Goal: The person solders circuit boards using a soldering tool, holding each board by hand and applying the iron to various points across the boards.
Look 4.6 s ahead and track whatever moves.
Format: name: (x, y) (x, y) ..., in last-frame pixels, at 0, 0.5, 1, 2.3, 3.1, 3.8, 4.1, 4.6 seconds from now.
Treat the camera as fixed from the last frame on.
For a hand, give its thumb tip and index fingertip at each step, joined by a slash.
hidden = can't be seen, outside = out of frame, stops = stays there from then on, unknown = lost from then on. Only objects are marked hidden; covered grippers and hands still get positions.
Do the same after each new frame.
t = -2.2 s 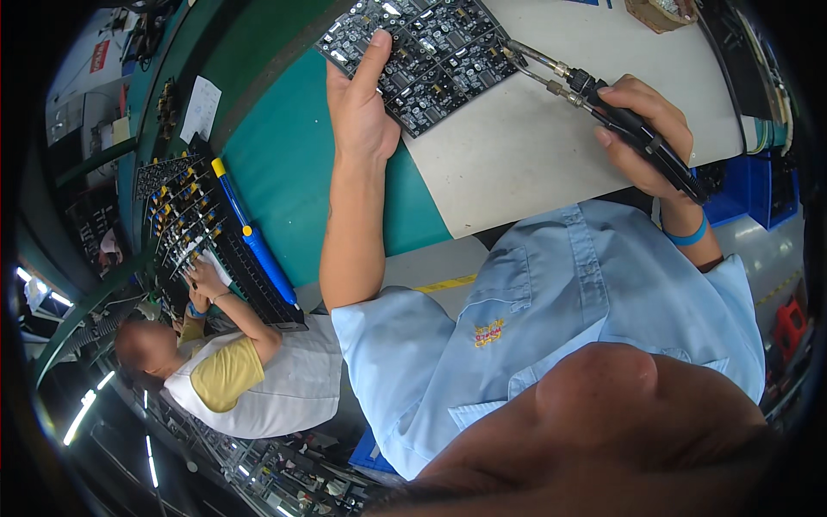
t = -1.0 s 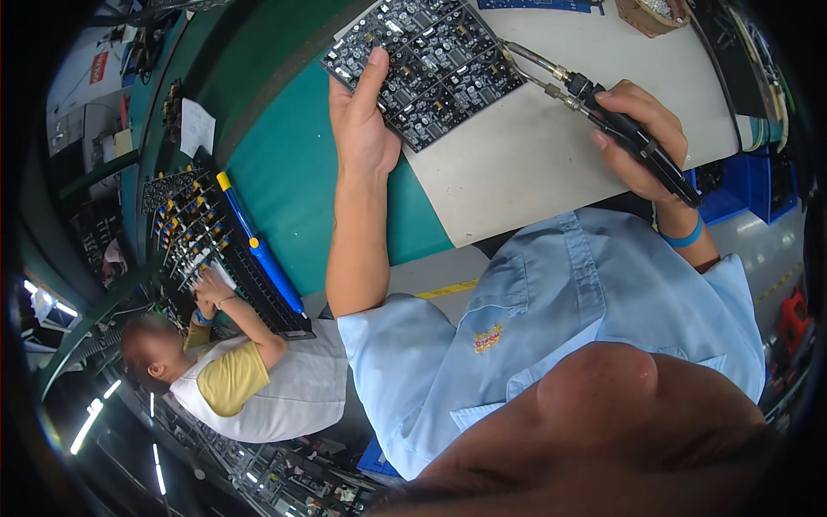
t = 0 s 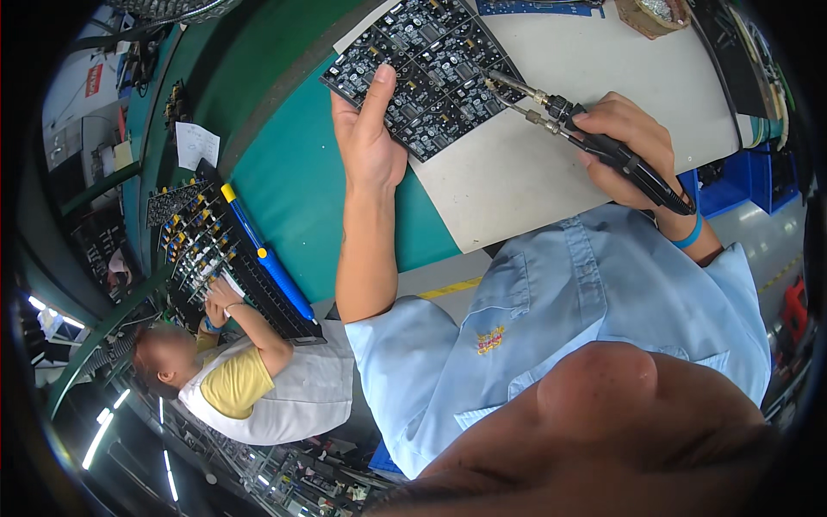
black circuit board panel: (425, 76) (424, 76) (512, 111) (464, 105) (455, 102) (464, 104) (460, 96) (465, 96)
black soldering iron with solder feeder: (597, 141) (612, 138) (634, 114) (626, 151) (608, 161) (683, 128) (676, 112) (662, 112)
left hand: (380, 73)/(373, 52) (377, 77)/(373, 51) (408, 112)/(410, 51) (449, 82)/(455, 54) (446, 65)/(455, 47) (474, 66)/(488, 47) (454, 69)/(453, 33) (278, 51)/(256, 54)
right hand: (589, 153)/(575, 120) (597, 153)/(593, 115) (577, 125)/(624, 73) (594, 157)/(614, 131) (593, 167)/(591, 145) (655, 134)/(674, 104) (644, 110)/(670, 69) (641, 126)/(659, 88)

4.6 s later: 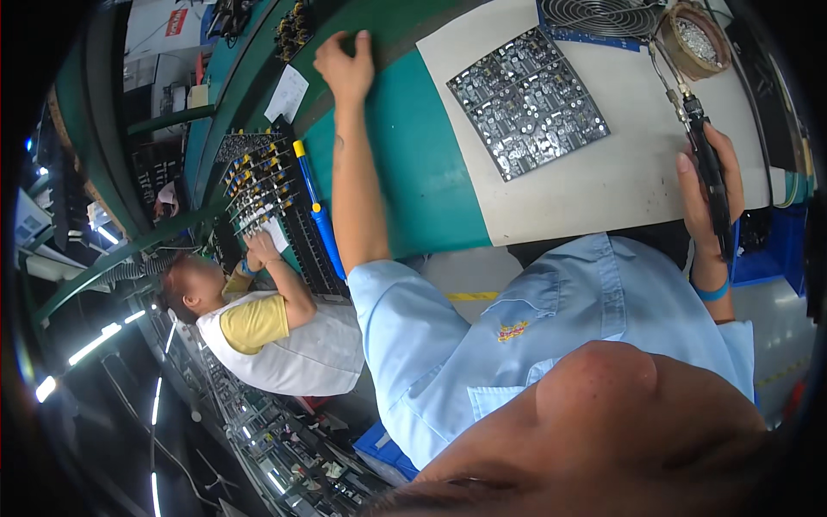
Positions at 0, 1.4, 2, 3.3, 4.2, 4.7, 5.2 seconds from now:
black soldering iron with solder feeder: (700, 150) (687, 159) (693, 162) (686, 166) stops
circuit board with yellow components: (293, 31) (341, 110) (351, 118) stops
left hand: (367, 36)/(345, 35) (368, 128)/(342, 129) (497, 104)/(471, 70) (463, 75)/(450, 50) (487, 87)/(460, 51) stops
right hand: (680, 161)/(700, 127) (665, 165)/(681, 130) (668, 164)/(686, 127) (663, 170)/(677, 134) stops

